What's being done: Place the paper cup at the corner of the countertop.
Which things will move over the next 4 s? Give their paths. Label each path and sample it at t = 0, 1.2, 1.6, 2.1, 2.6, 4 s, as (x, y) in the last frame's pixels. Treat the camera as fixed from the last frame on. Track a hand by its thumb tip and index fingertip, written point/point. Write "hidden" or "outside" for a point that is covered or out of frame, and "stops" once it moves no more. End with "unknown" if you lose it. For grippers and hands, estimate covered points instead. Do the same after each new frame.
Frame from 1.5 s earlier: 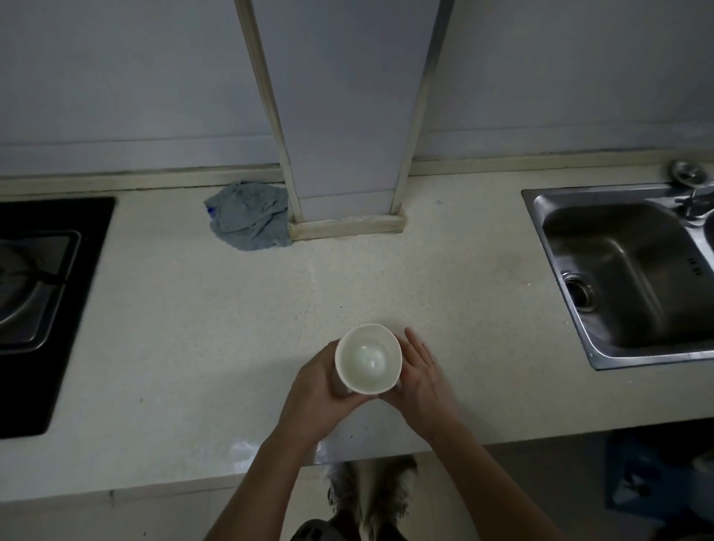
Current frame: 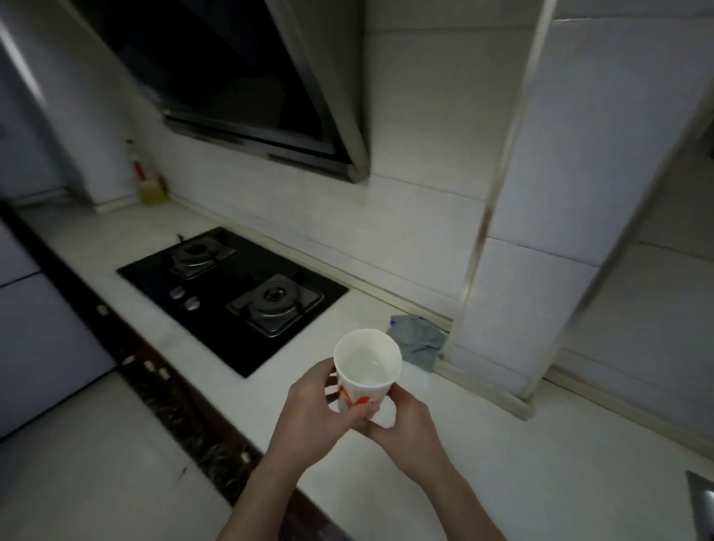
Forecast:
white paper cup with red print: (366, 373) outside outside outside outside (77, 215)
left hand: (377, 408)/(352, 360) outside outside outside outside (73, 221)/(79, 218)
right hand: (349, 420)/(363, 388) outside outside outside outside (70, 231)/(90, 227)

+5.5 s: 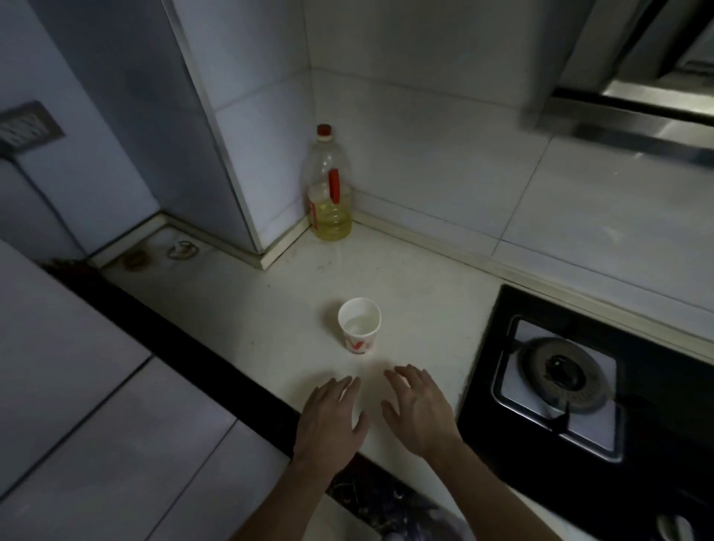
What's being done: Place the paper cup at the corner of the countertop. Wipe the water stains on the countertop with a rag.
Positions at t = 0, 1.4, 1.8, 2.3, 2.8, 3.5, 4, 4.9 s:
left hand: (364, 418)/(355, 394) outside unknown
right hand: (387, 418)/(394, 384) outside unknown

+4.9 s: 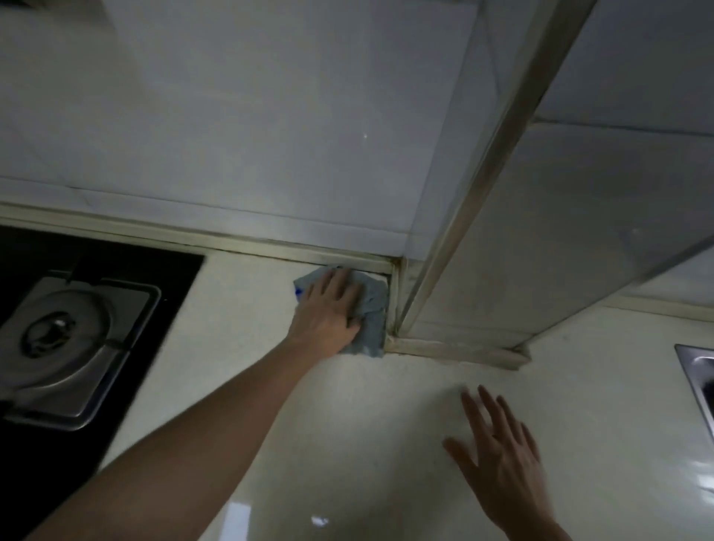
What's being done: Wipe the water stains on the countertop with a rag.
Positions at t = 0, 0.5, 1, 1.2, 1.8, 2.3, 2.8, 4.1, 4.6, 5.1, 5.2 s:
blue-gray rag: (346, 310) (314, 383) (314, 382) (308, 415) outside outside outside outside (534, 447) outside (561, 484)
left hand: (360, 320)/(358, 290) (334, 406)/(336, 364) (340, 400)/(333, 353) (340, 439)/(328, 387) outside/(529, 531) outside outside/(460, 540) outside (569, 476)/(568, 424) outside (581, 508)/(591, 456)
right hand: (449, 443)/(466, 396) (452, 445)/(470, 393) (451, 448)/(471, 395) (453, 452)/(472, 398) (541, 482)/(540, 439) (526, 517)/(535, 461) (527, 511)/(538, 464) (490, 473)/(477, 435) outside/(616, 522) outside/(645, 510) outside/(646, 513)

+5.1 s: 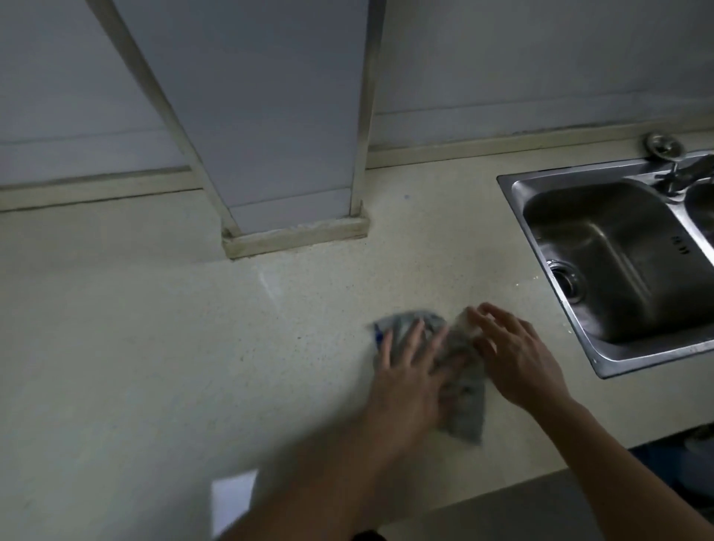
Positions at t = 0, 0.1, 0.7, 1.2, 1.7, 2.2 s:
blue-gray rag: (433, 370) (402, 312) (302, 323) (178, 361) (156, 244) (131, 237)
left hand: (454, 398)/(466, 342) (425, 326)/(425, 283) (332, 339)/(326, 295) (211, 364)/(198, 329) (192, 242)/(172, 210) (201, 274)/(178, 229)
right hand: (477, 342)/(472, 309) (488, 343)/(473, 310) (480, 358)/(470, 320) (297, 351)/(304, 295) (291, 348)/(300, 299) (288, 323)/(302, 289)

